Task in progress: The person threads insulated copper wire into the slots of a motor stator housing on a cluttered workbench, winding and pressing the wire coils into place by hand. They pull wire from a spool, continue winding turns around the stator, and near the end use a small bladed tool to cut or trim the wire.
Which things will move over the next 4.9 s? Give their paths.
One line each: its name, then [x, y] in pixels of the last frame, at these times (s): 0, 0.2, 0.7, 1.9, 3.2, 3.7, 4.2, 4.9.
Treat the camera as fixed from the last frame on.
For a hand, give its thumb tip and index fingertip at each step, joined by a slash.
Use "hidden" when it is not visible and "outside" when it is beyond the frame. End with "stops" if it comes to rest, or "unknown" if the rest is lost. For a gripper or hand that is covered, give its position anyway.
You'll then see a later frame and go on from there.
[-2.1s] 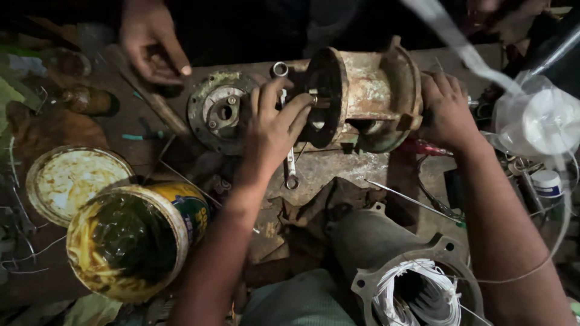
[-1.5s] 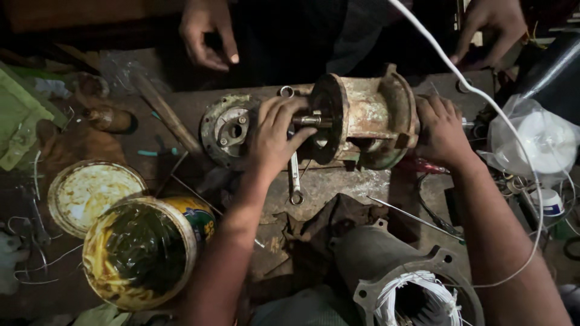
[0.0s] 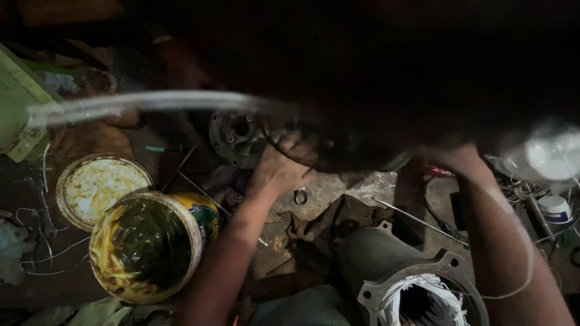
left hand: [322, 166]/[306, 156] [319, 150]/[310, 142] [316, 128]/[314, 118] [321, 131]/[302, 117] [319, 134]/[312, 111] [324, 157]/[324, 134] [328, 156]/[322, 130] [330, 160]/[323, 132]
right hand: [415, 153]/[418, 106] [410, 149]/[423, 100] [411, 151]/[422, 103] [412, 153]/[426, 101] [424, 150]/[431, 119] [424, 147]/[429, 128] [425, 146]/[429, 127] [425, 137]/[435, 114]

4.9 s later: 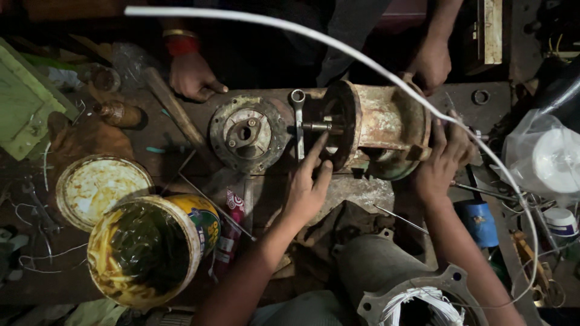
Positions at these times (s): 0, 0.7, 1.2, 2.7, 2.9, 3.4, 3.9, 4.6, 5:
left hand: [330, 163]/[324, 134] [331, 156]/[325, 116] [323, 174]/[323, 136] [322, 172]/[322, 138] [322, 169]/[323, 135] [322, 170]/[323, 136] [322, 173]/[323, 140] [332, 166]/[322, 128] [326, 175]/[322, 137]
right hand: [428, 141]/[439, 117] [426, 141]/[438, 118] [432, 140]/[437, 117] [409, 158]/[429, 109] [415, 162]/[439, 111] [421, 162]/[438, 108] [422, 148]/[433, 117] [433, 145]/[434, 116] [431, 146]/[432, 116]

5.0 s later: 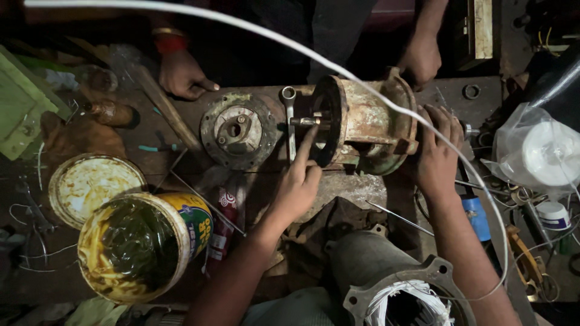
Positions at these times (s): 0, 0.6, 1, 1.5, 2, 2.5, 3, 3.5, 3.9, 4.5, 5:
left hand: [316, 169]/[312, 131] [313, 168]/[309, 130] [311, 168]/[309, 131] [309, 179]/[305, 159] [331, 173]/[323, 173] [318, 219]/[316, 201] [316, 248]/[317, 234] [320, 243]/[320, 230] stops
right hand: [420, 138]/[422, 108] [404, 148]/[421, 107] [394, 150]/[421, 107] [400, 149]/[417, 104] [396, 147]/[418, 105] [400, 144]/[420, 107] [398, 151]/[422, 104] [407, 153]/[427, 94] [408, 157]/[430, 107] [422, 143]/[432, 108] [419, 139]/[429, 105]

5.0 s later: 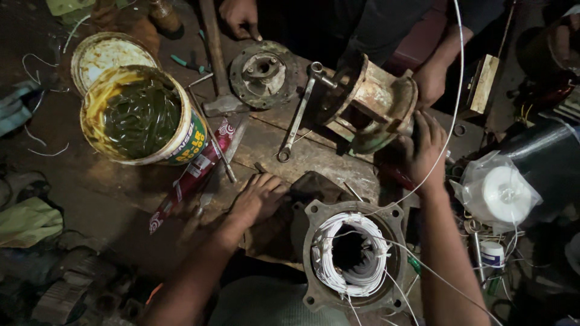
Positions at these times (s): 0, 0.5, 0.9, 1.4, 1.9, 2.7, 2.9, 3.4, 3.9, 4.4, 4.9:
right hand: [401, 137]/[418, 109] [390, 139]/[416, 106] [390, 139]/[416, 107] [389, 140]/[415, 107] [392, 136]/[416, 103] [382, 145]/[416, 111] [381, 147]/[415, 113] [380, 142]/[414, 108] [384, 141]/[418, 106] [379, 140]/[413, 106] [377, 139]/[410, 103]

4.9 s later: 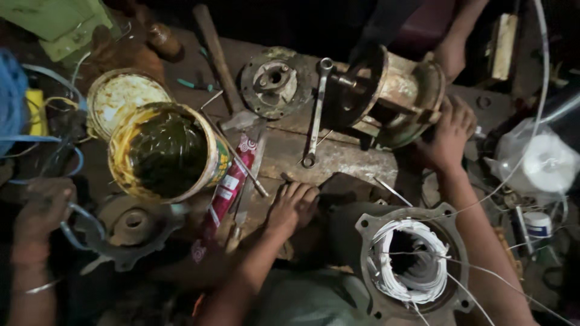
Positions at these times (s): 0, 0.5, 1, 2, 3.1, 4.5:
left hand: [320, 198]/[320, 187] [323, 199]/[318, 188] [319, 202]/[324, 191] [330, 202]/[324, 188] [327, 202]/[321, 190] [333, 237]/[333, 209]
right hand: [408, 128]/[441, 87] [407, 129]/[440, 83] [406, 128]/[439, 80] [410, 128]/[442, 85] [411, 127]/[440, 87] [437, 244]/[444, 222]

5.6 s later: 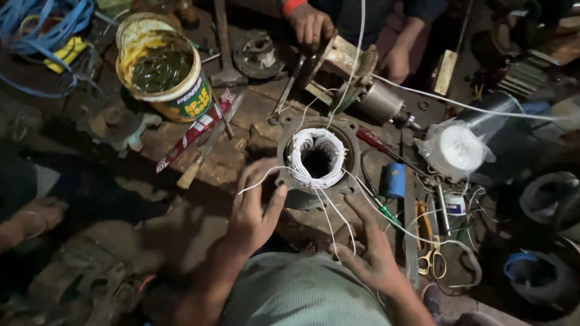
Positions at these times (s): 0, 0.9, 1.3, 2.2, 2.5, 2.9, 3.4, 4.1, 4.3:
white insulated lead wire: [343, 220] [348, 246] [346, 257] [337, 252] [321, 231] [320, 228] [306, 207] [297, 203] [295, 202]
small metal wire cutter: hidden hidden hidden hidden [334, 251] [336, 254] [331, 224] hidden hidden
left hand: [283, 188]/[277, 167] [321, 221]/[323, 221] [314, 217]/[313, 222] [311, 217]/[312, 219] [311, 216]/[311, 218] [312, 217]/[314, 219] [294, 202]/[310, 193] [288, 196]/[311, 188] [288, 198]/[303, 191]
right hand: [334, 251]/[340, 214] [438, 295]/[413, 280] [408, 319]/[397, 301] [324, 292]/[333, 277] [339, 275]/[346, 252] [347, 268]/[352, 252] [327, 238]/[339, 214] [301, 214]/[310, 215] [298, 217]/[305, 210]

